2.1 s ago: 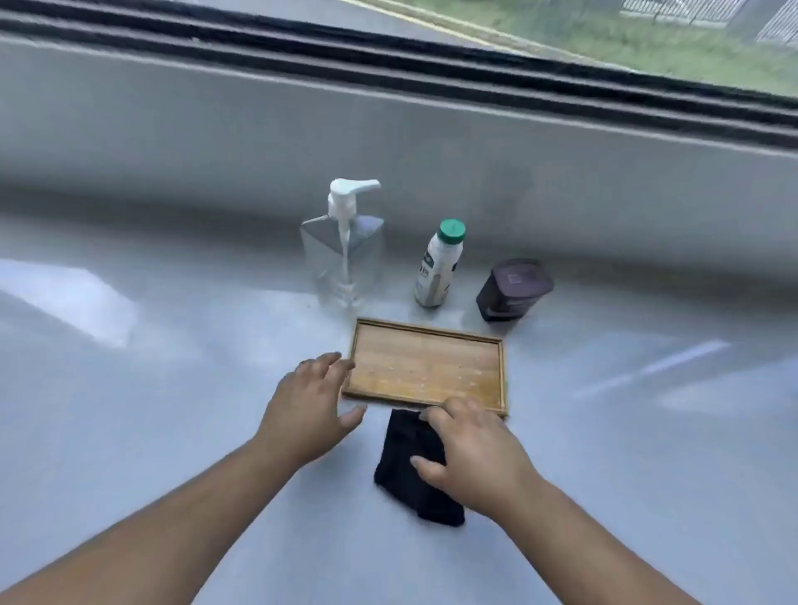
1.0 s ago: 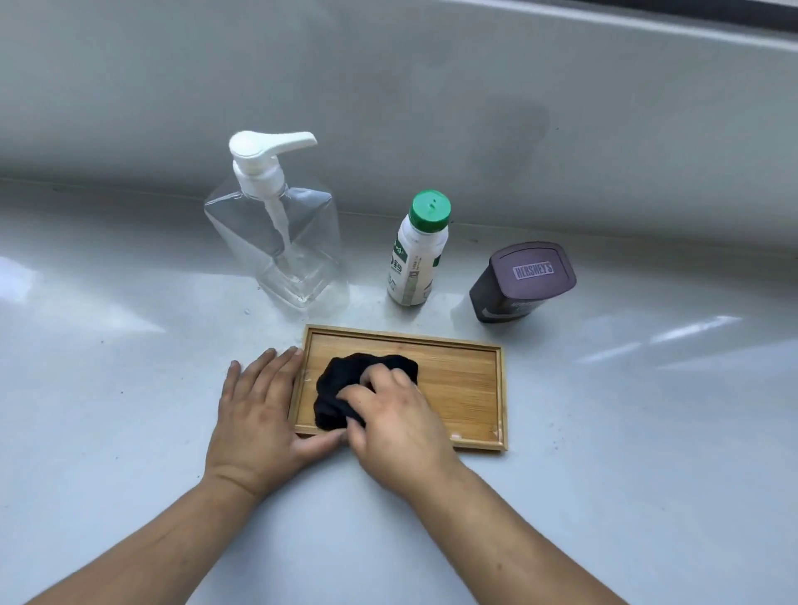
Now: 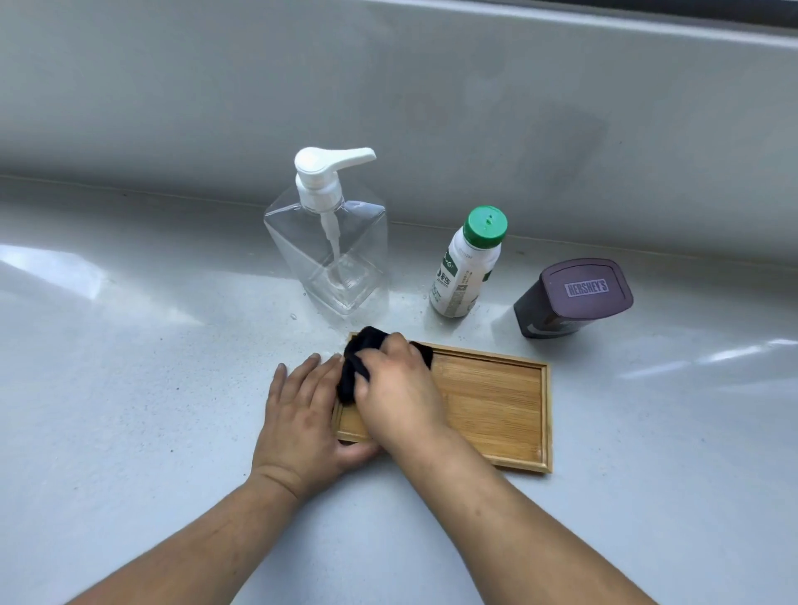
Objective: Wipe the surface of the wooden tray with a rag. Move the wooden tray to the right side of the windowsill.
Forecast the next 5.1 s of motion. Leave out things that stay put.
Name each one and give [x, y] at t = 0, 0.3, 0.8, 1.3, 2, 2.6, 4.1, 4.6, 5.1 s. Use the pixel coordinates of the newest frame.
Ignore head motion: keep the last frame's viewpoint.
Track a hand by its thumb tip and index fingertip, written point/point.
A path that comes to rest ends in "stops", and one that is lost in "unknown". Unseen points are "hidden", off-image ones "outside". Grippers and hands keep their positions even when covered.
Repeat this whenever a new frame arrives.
wooden tray: [444, 403] [444, 403] [444, 403] [444, 403] [444, 403] [444, 403] [714, 494] outside outside
dark navy rag: [380, 362] [375, 399] [524, 416] [378, 408] [434, 553] [490, 537] [469, 486] stops
left hand: [381, 438]/[337, 367] [371, 436]/[338, 364] [390, 440]/[336, 364] [369, 439]/[337, 364] [361, 443]/[344, 399] [355, 450]/[346, 418] [629, 570]/[586, 492] outside outside
right hand: [362, 374]/[365, 363] [365, 426]/[353, 414] [544, 425]/[531, 418] [378, 422]/[364, 404] [513, 522]/[514, 476] [501, 557]/[498, 489] outside outside outside

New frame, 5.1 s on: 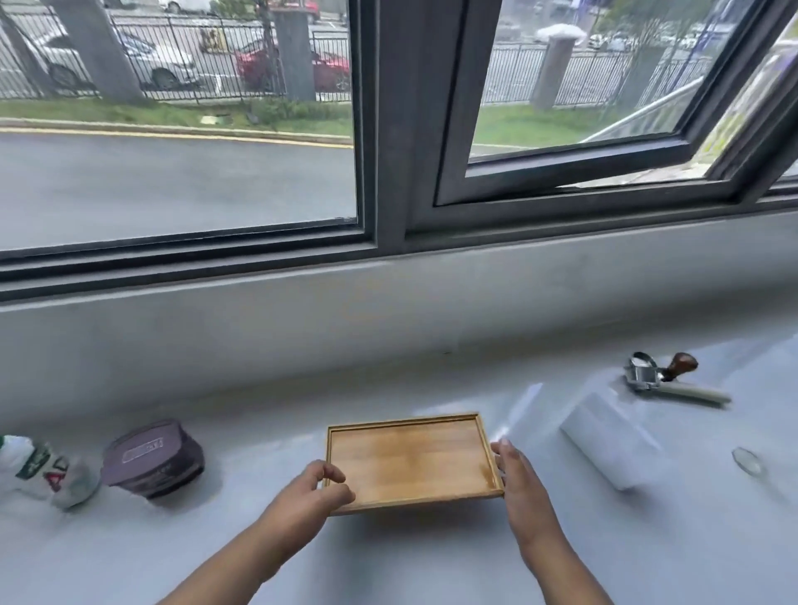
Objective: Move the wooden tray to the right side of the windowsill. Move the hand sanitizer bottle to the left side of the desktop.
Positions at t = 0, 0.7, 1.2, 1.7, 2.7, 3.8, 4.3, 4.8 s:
wooden tray: [411, 463] [411, 389] stops
left hand: [348, 498]/[345, 488] [316, 463]/[307, 452] outside outside outside unknown
right hand: [505, 438]/[481, 443] [394, 484]/[395, 465] outside/[26, 496] outside outside unknown

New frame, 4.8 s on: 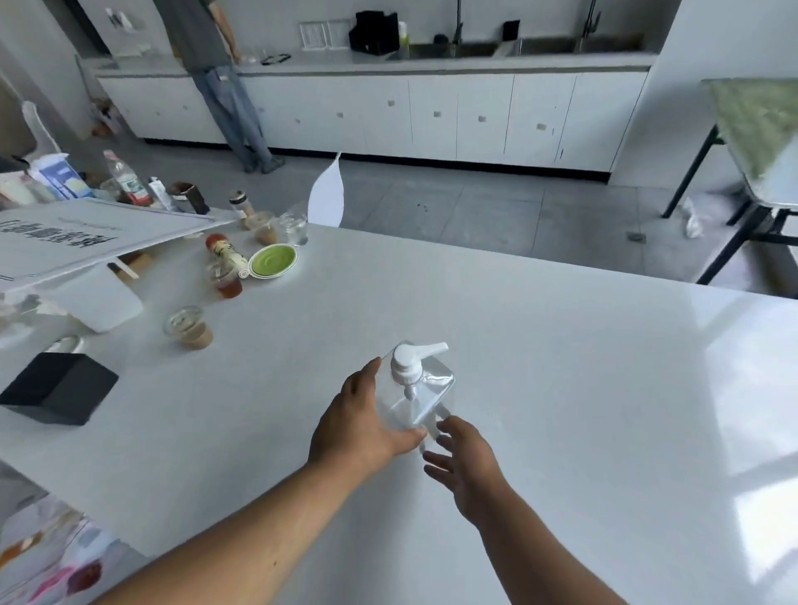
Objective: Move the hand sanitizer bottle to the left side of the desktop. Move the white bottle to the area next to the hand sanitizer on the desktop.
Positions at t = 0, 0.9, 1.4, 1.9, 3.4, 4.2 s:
clear pump sanitizer bottle: [413, 399] [426, 390] stops
left hand: [427, 430]/[375, 354] outside/[793, 486] unknown

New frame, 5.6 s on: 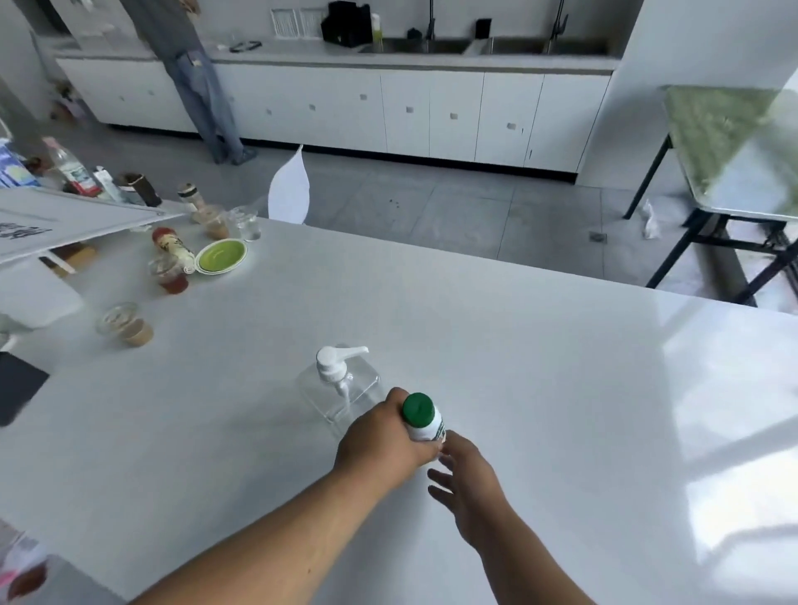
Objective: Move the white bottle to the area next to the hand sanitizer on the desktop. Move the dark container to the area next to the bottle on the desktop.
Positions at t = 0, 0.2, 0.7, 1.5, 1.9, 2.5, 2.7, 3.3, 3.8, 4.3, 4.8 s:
left hand: [449, 442]/[414, 415] [447, 450]/[420, 412] [516, 416]/[508, 329] unknown
right hand: [435, 445]/[427, 444] [438, 452]/[429, 452] [612, 447]/[695, 400] unknown

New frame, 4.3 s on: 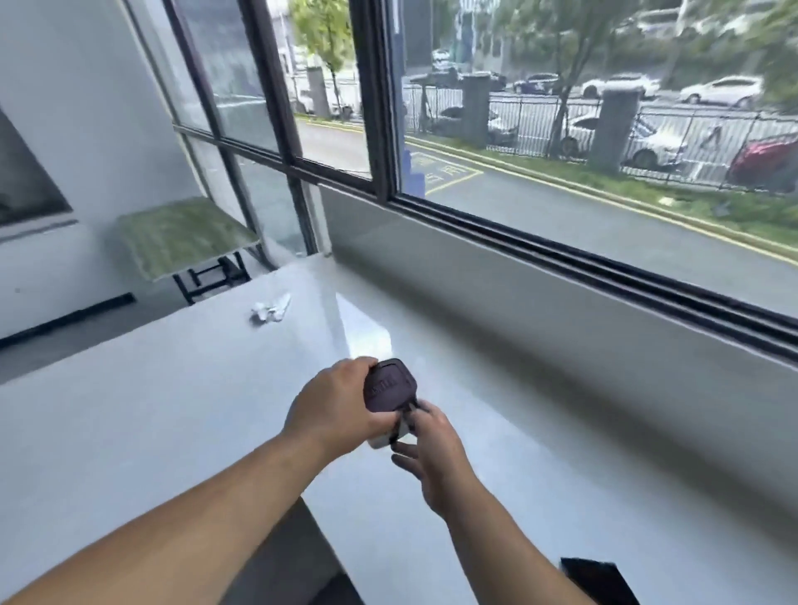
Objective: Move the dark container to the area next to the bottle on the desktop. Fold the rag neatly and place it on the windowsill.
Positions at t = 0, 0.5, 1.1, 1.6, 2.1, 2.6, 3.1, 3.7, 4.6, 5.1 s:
dark navy rag: [598, 586] [598, 586] [598, 586] [598, 586] [598, 586] [598, 586] [598, 586] [598, 586] [648, 574] [727, 379]
dark purple Hershey's container: [389, 397] outside outside outside outside hidden hidden hidden hidden hidden
left hand: [404, 419]/[381, 383] outside outside outside outside outside/[103, 554] outside outside/[582, 580] [671, 483]/[675, 480] [767, 311]/[785, 305]
right hand: [406, 419]/[399, 404] outside outside outside outside outside outside outside [651, 544]/[671, 531] [705, 416]/[745, 390]

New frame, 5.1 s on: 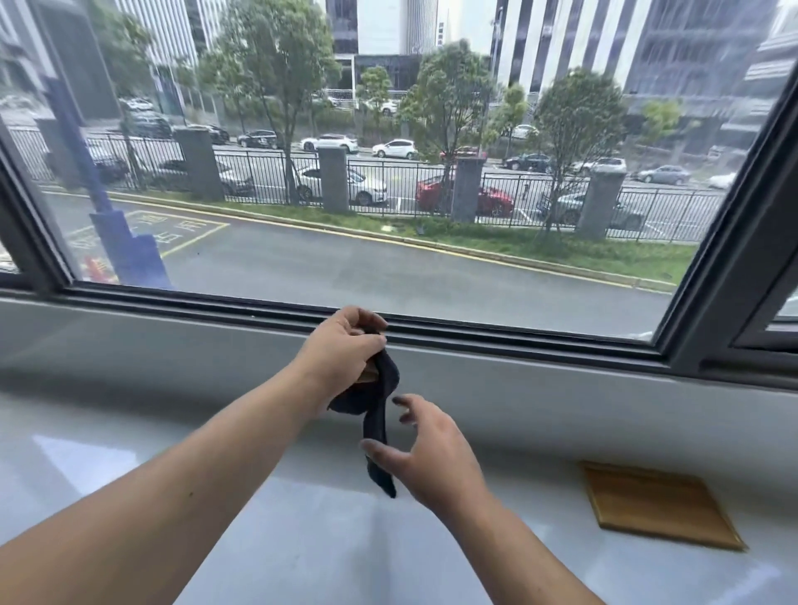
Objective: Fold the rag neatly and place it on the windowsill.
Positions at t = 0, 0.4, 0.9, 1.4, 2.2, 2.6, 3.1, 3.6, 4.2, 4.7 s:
dark navy rag: [374, 402] [379, 470] [433, 456] [449, 417] [425, 394] [415, 425] [427, 440] [409, 463] [419, 461] [403, 536]
left hand: [379, 340]/[384, 334] [371, 363]/[374, 357] [413, 417]/[430, 401] [403, 354]/[400, 371] [398, 305]/[434, 332] [364, 394]/[370, 393] [360, 422]/[355, 407] [382, 410]/[363, 424] [403, 426]/[387, 403] [393, 505]/[392, 502]
right hand: [364, 442]/[391, 401] [412, 417]/[415, 448] [412, 333]/[401, 355] [499, 357]/[470, 370] [461, 417]/[437, 407] [480, 432]/[463, 413] [503, 425]/[513, 402] [461, 420]/[459, 437] [437, 435]/[426, 410] [439, 514]/[431, 493]

